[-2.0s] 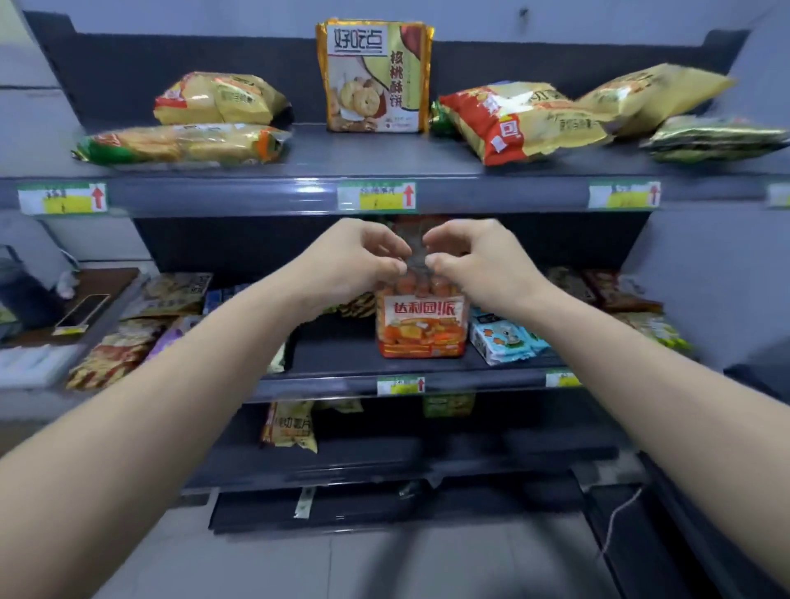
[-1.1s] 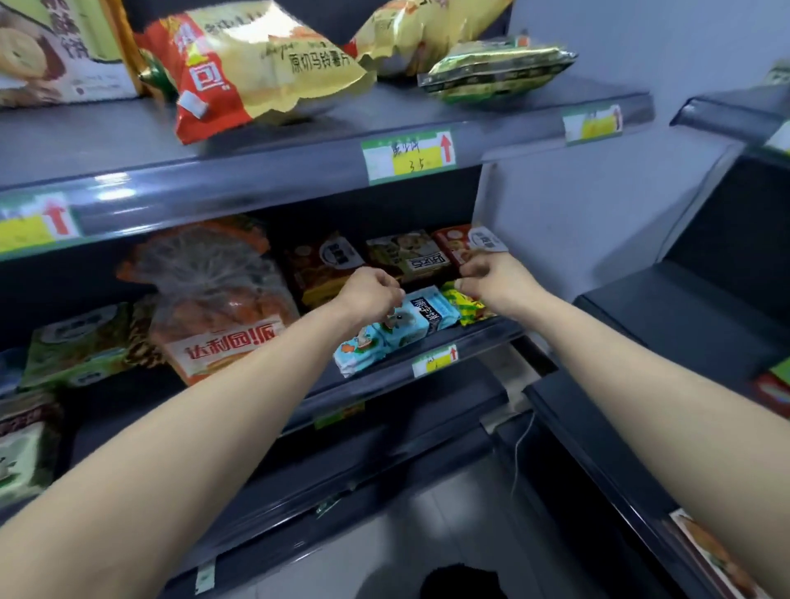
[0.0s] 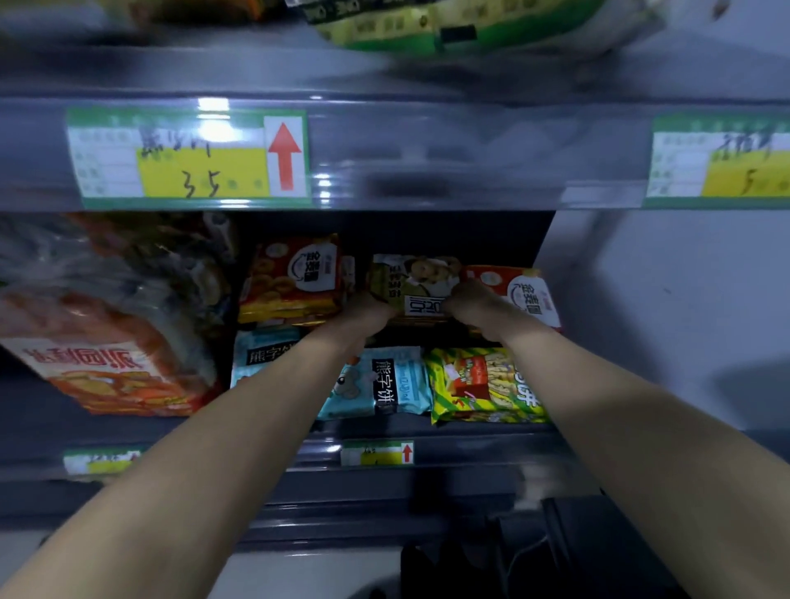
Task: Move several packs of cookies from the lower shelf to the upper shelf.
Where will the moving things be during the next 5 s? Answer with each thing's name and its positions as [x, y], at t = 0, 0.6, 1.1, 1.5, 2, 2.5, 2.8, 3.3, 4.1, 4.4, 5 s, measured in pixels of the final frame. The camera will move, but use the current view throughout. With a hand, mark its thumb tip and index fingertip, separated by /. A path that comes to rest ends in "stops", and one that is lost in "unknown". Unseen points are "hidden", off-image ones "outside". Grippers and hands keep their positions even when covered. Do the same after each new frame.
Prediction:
orange-edged walnut cookie pack: [416, 287] [412, 286] [412, 282] [406, 276] [357, 323] [261, 463] outside outside outside outside outside
left hand: [403, 306]/[391, 301] [383, 310]/[377, 299] [378, 293]/[374, 281] [363, 276]/[355, 259] [276, 321]/[285, 310] [152, 438]/[151, 387] outside/[69, 534] unknown
right hand: [446, 305]/[445, 306] [445, 294]/[443, 297] [439, 300]/[438, 289] [428, 276]/[440, 270] [399, 327]/[453, 316] [343, 439]/[358, 459] outside/[260, 470] outside outside outside outside

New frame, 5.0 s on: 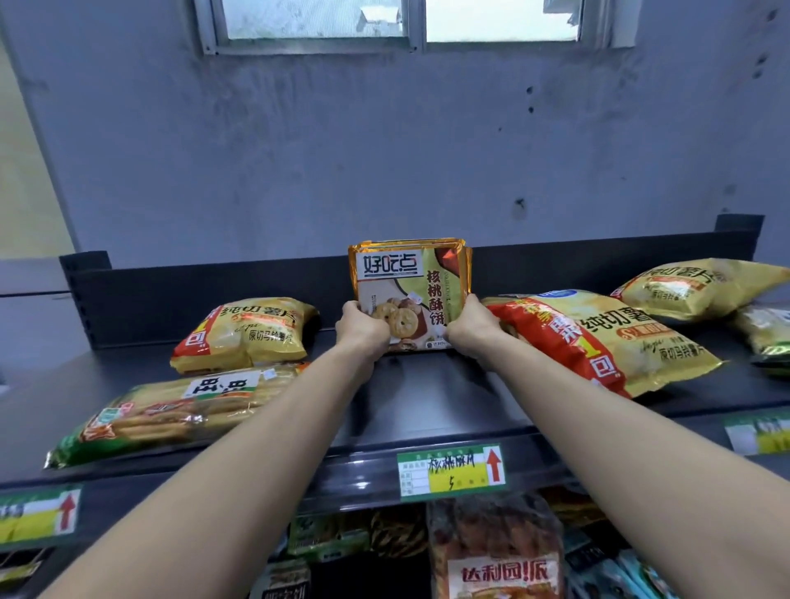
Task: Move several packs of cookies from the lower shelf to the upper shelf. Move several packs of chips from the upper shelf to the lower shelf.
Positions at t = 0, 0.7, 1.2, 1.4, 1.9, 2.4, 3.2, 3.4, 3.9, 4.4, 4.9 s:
left hand: [378, 328]/[365, 306] [479, 369]/[478, 344] outside outside outside outside outside outside outside outside [72, 596]/outside
right hand: [450, 325]/[464, 302] [508, 384]/[495, 350] outside outside outside outside outside outside outside [100, 595]/[121, 584] [139, 586]/[130, 592]

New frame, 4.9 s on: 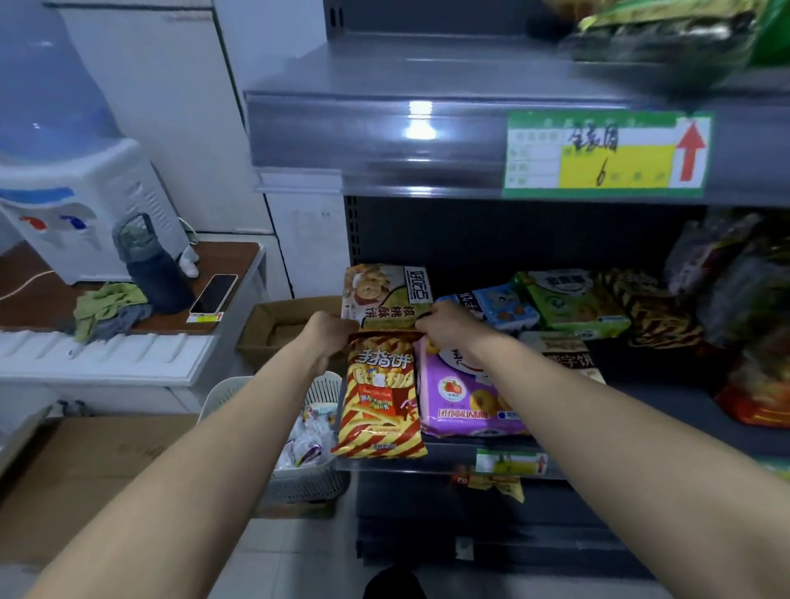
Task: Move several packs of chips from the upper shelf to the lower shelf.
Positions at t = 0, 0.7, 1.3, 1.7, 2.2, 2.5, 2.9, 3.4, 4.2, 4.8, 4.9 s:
orange-edged walnut cookie pack: [388, 296] [389, 280] [437, 335] [625, 438] outside outside outside outside outside stops
left hand: [354, 327]/[352, 334] [345, 307]/[341, 294] [447, 462]/[434, 453] outside/[594, 537] unknown
right hand: [422, 328]/[416, 331] [420, 294]/[421, 291] [506, 377]/[531, 334] outside unknown

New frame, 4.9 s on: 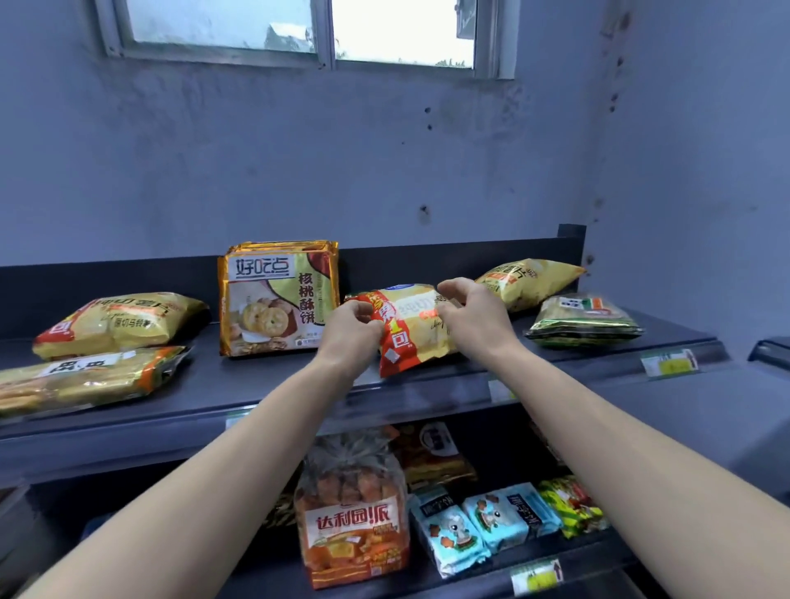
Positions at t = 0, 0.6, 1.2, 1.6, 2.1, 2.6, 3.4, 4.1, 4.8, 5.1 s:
orange-edged walnut cookie pack: hidden hidden hidden hidden [466, 483] [455, 471] [441, 456] [435, 456] [451, 448] [490, 477]
red cookie box: [427, 447] [427, 447] [427, 447] [427, 447] [427, 447] [428, 448] [481, 447] [507, 449] stops
left hand: [380, 319]/[376, 304] [415, 288]/[418, 269] [480, 401]/[486, 388] [486, 493]/[483, 476] [454, 482]/[435, 476] [442, 475]/[421, 463] [453, 474]/[452, 461] [433, 479]/[424, 474] [434, 446]/[423, 441] [465, 474]/[449, 457]
right hand: [442, 301]/[436, 283] [469, 293]/[467, 276] [538, 409]/[521, 401] [559, 484]/[538, 471] [495, 481]/[488, 466] [460, 472]/[450, 465] [505, 470]/[500, 448] [467, 465]/[461, 465] [489, 448]/[482, 447] unknown

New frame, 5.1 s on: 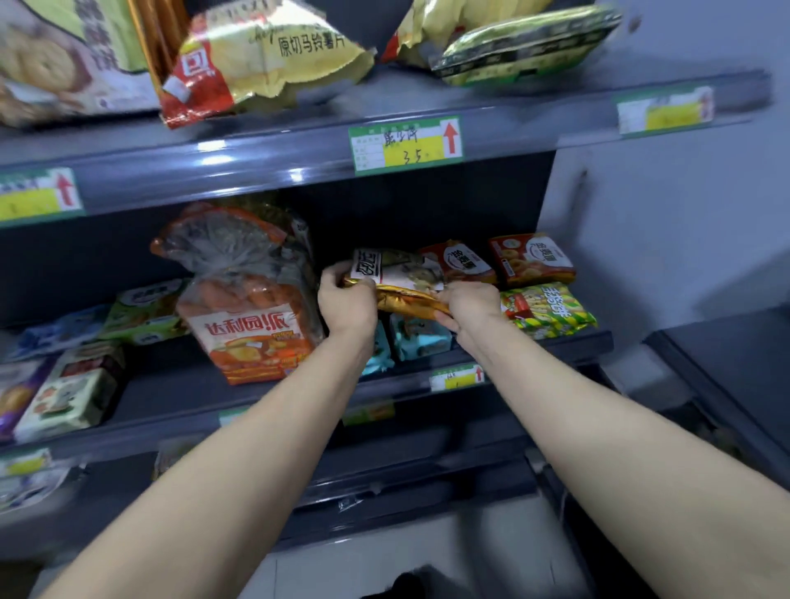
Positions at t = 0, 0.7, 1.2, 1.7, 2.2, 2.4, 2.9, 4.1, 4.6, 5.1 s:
orange-edged walnut cookie pack: [397, 283] [381, 351] [154, 335] outside outside outside [26, 33] stops
left hand: [365, 280]/[351, 262] [328, 365]/[281, 341] [29, 310]/[14, 284] outside outside outside outside outside [106, 27]/outside [159, 40]/[171, 2]

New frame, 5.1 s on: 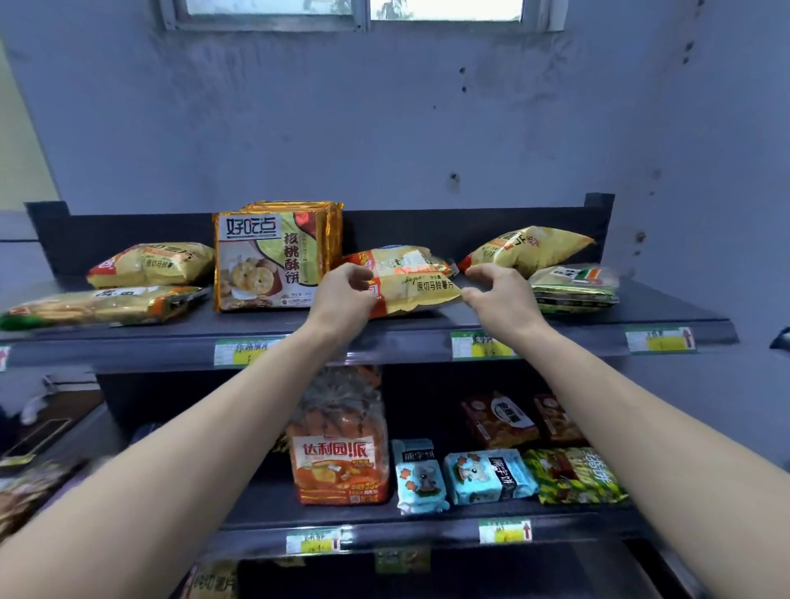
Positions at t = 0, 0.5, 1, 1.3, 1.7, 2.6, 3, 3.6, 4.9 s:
yellow and red potato chip bag: [397, 279] [400, 280] [401, 281] [406, 273] [423, 268] [451, 334] [418, 387] [420, 473] [195, 500]
left hand: [370, 294]/[375, 273] [364, 276]/[357, 263] [383, 280]/[371, 271] [395, 274]/[381, 257] [413, 293]/[402, 275] [442, 376]/[419, 342] [392, 447]/[379, 391] [372, 536]/[375, 469] [115, 577]/[137, 504]
right hand: [465, 284]/[465, 269] [463, 268]/[462, 256] [438, 277]/[440, 285] [443, 267]/[448, 271] [469, 271]/[477, 273] [494, 369]/[505, 343] [457, 447]/[465, 401] [455, 551]/[464, 485] [214, 566]/[246, 495]

